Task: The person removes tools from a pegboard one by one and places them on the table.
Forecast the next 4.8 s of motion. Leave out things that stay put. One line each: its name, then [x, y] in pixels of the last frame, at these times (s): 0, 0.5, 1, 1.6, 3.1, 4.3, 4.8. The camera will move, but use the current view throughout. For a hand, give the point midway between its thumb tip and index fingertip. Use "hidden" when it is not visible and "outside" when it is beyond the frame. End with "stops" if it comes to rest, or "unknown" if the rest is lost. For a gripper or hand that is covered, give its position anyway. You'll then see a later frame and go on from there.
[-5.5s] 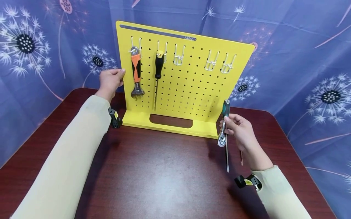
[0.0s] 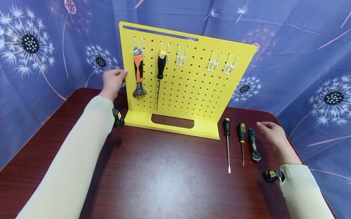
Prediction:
right hand: [261, 122] [231, 101] [194, 90] [177, 81] [160, 73] [159, 77] [159, 78]

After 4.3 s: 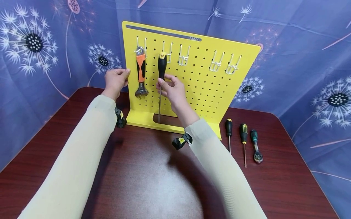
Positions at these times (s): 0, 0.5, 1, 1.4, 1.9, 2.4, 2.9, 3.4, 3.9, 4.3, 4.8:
long black and yellow flathead screwdriver: [161, 81] [162, 81] [161, 82] [161, 81] [158, 82] [156, 82] [164, 95] [178, 107] [197, 116] [213, 120] [230, 127]
right hand: [161, 77] [161, 77] [161, 77] [161, 78] [158, 76] [155, 77] [163, 91] [177, 103] [198, 111] [213, 114] [229, 120]

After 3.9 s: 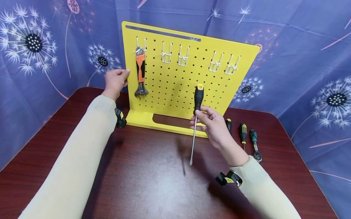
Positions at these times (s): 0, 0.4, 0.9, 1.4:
long black and yellow flathead screwdriver: [197, 116] [212, 120] [229, 127] [245, 136]
right hand: [197, 111] [212, 114] [229, 120] [245, 128]

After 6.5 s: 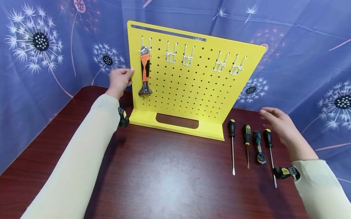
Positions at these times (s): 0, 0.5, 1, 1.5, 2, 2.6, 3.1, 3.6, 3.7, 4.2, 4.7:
right hand: [262, 110] [221, 99] [196, 96] [180, 88] [167, 81] [154, 77] [150, 75] [145, 75] [144, 75] [144, 78] [144, 80]

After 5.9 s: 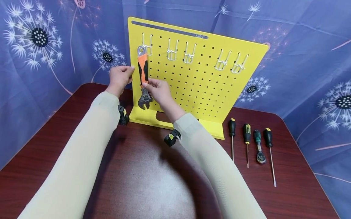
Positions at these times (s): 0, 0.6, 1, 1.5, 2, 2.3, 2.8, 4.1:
orange and black adjustable wrench: [144, 77] [142, 76] [143, 76] [145, 81] [152, 91] [157, 97] [174, 110] [223, 128]
right hand: [143, 83] [141, 82] [143, 82] [144, 87] [150, 97] [155, 104] [172, 117] [221, 132]

